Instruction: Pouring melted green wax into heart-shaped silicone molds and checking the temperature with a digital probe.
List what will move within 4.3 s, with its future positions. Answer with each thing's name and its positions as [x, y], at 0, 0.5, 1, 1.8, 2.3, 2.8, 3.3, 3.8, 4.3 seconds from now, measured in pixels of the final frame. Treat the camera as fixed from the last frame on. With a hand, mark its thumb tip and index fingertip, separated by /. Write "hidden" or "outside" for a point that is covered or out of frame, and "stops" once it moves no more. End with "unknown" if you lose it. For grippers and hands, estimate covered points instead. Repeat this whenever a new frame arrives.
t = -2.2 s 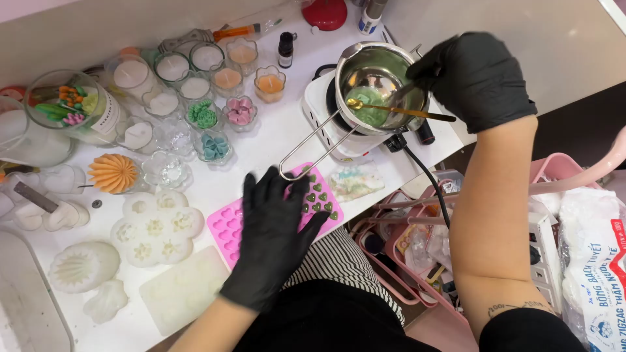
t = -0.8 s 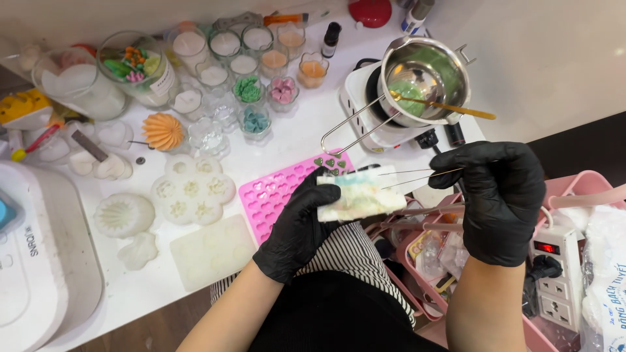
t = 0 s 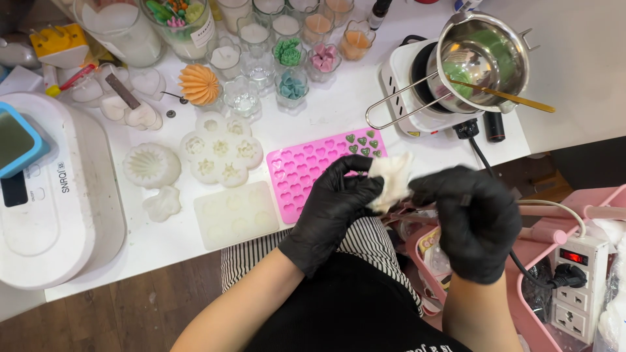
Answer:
steel melting pot with wire handle: [481, 63] [481, 63] [481, 63] [481, 63] [479, 66] [464, 64] [452, 62] [472, 61] [472, 62]
long gold spoon: [502, 95] [502, 95] [502, 95] [477, 105] [506, 71] [531, 81] [498, 95] [467, 94] [467, 94]
stained white tissue: [390, 182] [341, 205] [357, 90] [357, 83] stops
metal tweezers: [409, 191] [347, 233] [450, 163] [423, 142] stops
left hand: [377, 184]/[376, 171] [326, 207]/[320, 201] [342, 98]/[341, 68] [289, 139]/[296, 127] [423, 92]/[421, 110] [423, 129]/[413, 138] [418, 128]/[409, 135] [440, 119]/[431, 132] [438, 117]/[435, 133]
right hand: [442, 197]/[439, 192] [361, 276]/[349, 244] [455, 169]/[463, 157] [519, 125]/[543, 110] [530, 78]/[532, 65] [587, 85]/[574, 76] [536, 95]/[526, 84] [442, 141]/[462, 126] [447, 134]/[473, 125]

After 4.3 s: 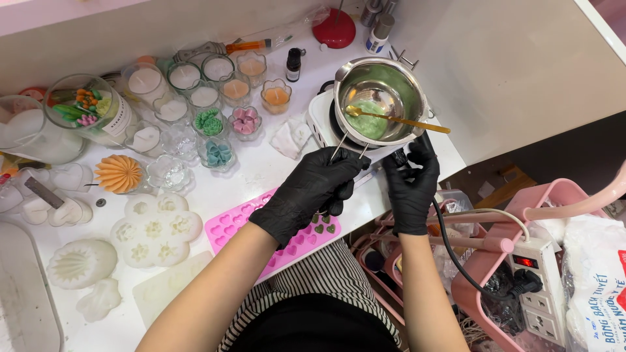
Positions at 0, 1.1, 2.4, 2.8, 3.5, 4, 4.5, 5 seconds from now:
steel melting pot with wire handle: [379, 102] [345, 118] [230, 196] [240, 199] [253, 201] [243, 198] stops
long gold spoon: [398, 120] [370, 131] [336, 180] [337, 184] [361, 196] [382, 206] stops
left hand: [359, 160]/[362, 173] [325, 201]/[335, 197] [240, 282]/[242, 265] [245, 288]/[241, 268] [255, 291]/[252, 270] stops
right hand: [390, 161]/[412, 148] [394, 158]/[413, 149] [329, 193]/[327, 186] [331, 195]/[325, 190] [366, 204]/[359, 200] [389, 213]/[381, 210] stops

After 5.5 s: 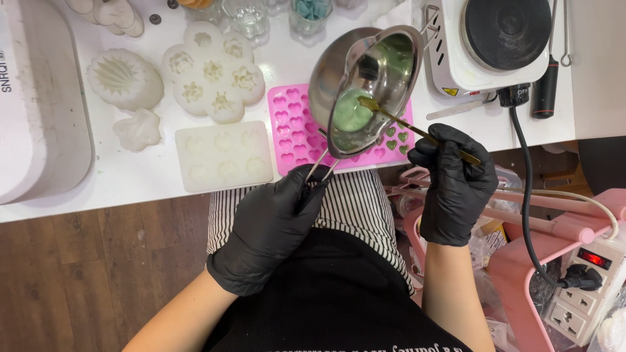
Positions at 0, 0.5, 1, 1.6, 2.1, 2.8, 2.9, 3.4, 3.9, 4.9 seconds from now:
steel melting pot with wire handle: [366, 90] [359, 89] [351, 83] [354, 85] [366, 92] [346, 78] [346, 79] [363, 90] [363, 92] [349, 81]
long gold spoon: [419, 131] [418, 140] [439, 160] [442, 150] [416, 134] [438, 164] [437, 167] [427, 136] [423, 141] [443, 160]
left hand: [320, 190]/[323, 169] [317, 190]/[320, 169] [313, 188]/[315, 165] [316, 188]/[317, 167] [321, 193]/[321, 169] [309, 186]/[309, 163] [310, 185]/[310, 163] [316, 190]/[317, 169] [318, 190]/[318, 166] [309, 186]/[309, 163]
right hand: [450, 142]/[445, 131] [456, 145]/[445, 140] [476, 167]/[466, 160] [481, 161]/[475, 153] [448, 142]/[439, 134] [473, 174]/[469, 163] [469, 181]/[469, 170] [456, 148]/[454, 136] [462, 150]/[451, 140] [477, 169]/[474, 161]

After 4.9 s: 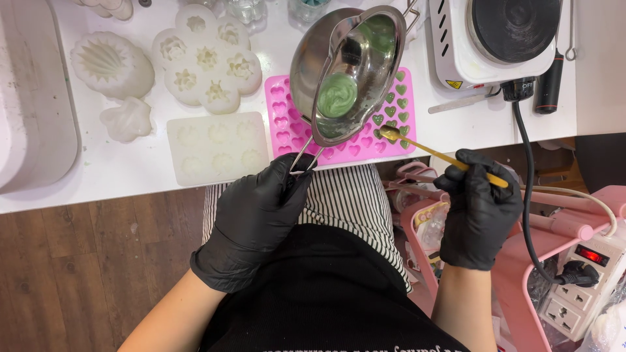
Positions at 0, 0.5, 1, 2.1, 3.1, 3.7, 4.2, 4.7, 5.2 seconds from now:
steel melting pot with wire handle: [348, 74] [367, 94] [374, 99] [367, 88] [361, 83] [358, 74] [361, 76] [370, 81] [355, 71]
long gold spoon: [443, 156] [426, 131] [421, 142] [450, 156] [436, 149] [440, 159] [446, 147] [411, 127] [439, 155]
left hand: [307, 183]/[307, 159] [317, 199]/[318, 166] [318, 201]/[316, 178] [315, 192]/[313, 162] [312, 187]/[313, 159] [311, 176]/[311, 155] [310, 180]/[312, 156] [314, 186]/[314, 153] [307, 177]/[308, 152]
right hand: [477, 166]/[474, 157] [457, 140]/[452, 128] [461, 146]/[449, 139] [487, 168]/[479, 159] [476, 158]/[465, 150] [475, 168]/[468, 160] [485, 155]/[479, 147] [448, 134]/[437, 126] [476, 163]/[467, 155]

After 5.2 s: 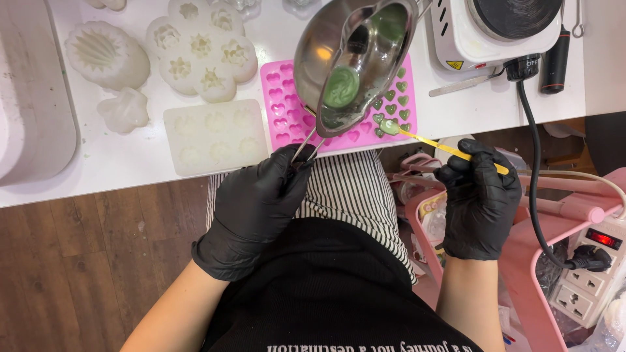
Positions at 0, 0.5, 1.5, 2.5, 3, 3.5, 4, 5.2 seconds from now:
steel melting pot with wire handle: [355, 62] [352, 62] [350, 62] [340, 58] [335, 56] [337, 55] [359, 67] [340, 53]
long gold spoon: [444, 148] [446, 154] [439, 123] [429, 124] [440, 141] [442, 146] [420, 105] [437, 138]
left hand: [307, 173]/[307, 148] [304, 171]/[304, 147] [302, 173]/[300, 149] [298, 173]/[296, 147] [295, 171]/[293, 146] [296, 170]/[294, 145] [305, 179]/[301, 156] [296, 169]/[294, 144]
right hand: [483, 155]/[474, 148] [482, 165]/[474, 154] [484, 131]/[472, 122] [473, 128]/[459, 118] [478, 146]/[468, 138] [474, 152]/[471, 145] [451, 112]/[445, 100] [473, 143]/[466, 134]

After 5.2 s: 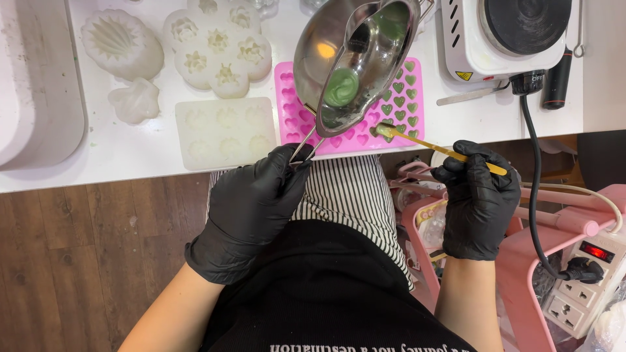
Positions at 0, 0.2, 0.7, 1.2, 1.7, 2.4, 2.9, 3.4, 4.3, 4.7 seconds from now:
steel melting pot with wire handle: [356, 62] [355, 61] [355, 60] [371, 75] [369, 73] [352, 62] [362, 71] [365, 70] [355, 58] [356, 58]
long gold spoon: [441, 150] [442, 150] [444, 149] [427, 117] [420, 126] [445, 145] [418, 114] [407, 119] [444, 143] [443, 139]
left hand: [305, 173]/[304, 148] [304, 173]/[302, 149] [303, 173]/[300, 149] [312, 182]/[309, 160] [310, 181]/[307, 159] [300, 173]/[296, 146] [307, 179]/[301, 159] [308, 179]/[303, 158] [303, 169]/[297, 148] [303, 170]/[298, 147]
right hand: [477, 156]/[469, 148] [475, 156]/[469, 149] [480, 154]/[474, 146] [458, 126]/[453, 113] [460, 133]/[447, 124] [477, 156]/[476, 145] [452, 124]/[444, 113] [447, 128]/[433, 117] [476, 152]/[473, 142] [479, 147]/[472, 137]

